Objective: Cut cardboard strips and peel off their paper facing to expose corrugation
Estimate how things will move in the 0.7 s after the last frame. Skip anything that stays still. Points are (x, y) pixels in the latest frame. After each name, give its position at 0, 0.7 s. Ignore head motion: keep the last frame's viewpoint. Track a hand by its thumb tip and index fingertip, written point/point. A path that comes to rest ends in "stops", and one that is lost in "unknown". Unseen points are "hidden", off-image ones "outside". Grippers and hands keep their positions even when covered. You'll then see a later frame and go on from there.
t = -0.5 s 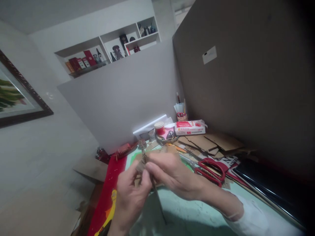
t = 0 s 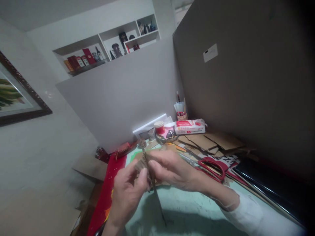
brown corrugated cardboard piece: (150, 174) (146, 179)
left hand: (145, 167)/(149, 177) (142, 171)/(145, 192)
right hand: (148, 165)/(160, 173) (140, 183)/(162, 188)

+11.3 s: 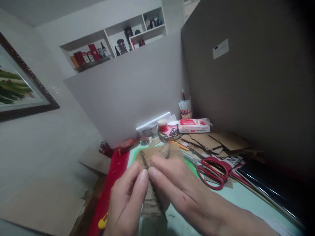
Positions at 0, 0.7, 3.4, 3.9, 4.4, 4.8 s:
brown corrugated cardboard piece: (150, 190) (152, 185) (151, 172) (150, 172) (154, 167) (154, 164)
right hand: (148, 167)/(164, 186) (149, 165)/(168, 181) (161, 192)/(163, 196) (155, 188)/(163, 197) (158, 181)/(158, 194) (159, 175)/(156, 191)

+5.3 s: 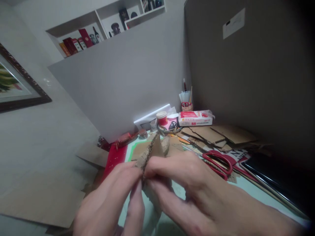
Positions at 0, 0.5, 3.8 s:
brown corrugated cardboard piece: (149, 164) (149, 164) (150, 194)
left hand: (130, 184)/(145, 170) (131, 188)/(142, 179) (143, 165)/(141, 171)
right hand: (154, 186)/(151, 203) (154, 191)/(154, 208) (163, 172)/(174, 200)

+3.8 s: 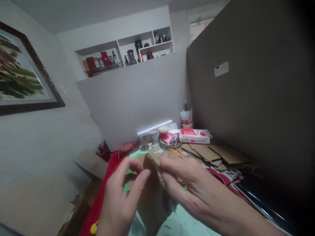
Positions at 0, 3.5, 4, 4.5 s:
brown corrugated cardboard piece: (154, 189) (155, 178) (152, 172) (152, 172)
left hand: (149, 167)/(146, 174) (150, 175)/(145, 174) unknown
right hand: (163, 174)/(170, 193) (167, 180)/(166, 203) (164, 188)/(160, 211) (159, 185)/(156, 201)

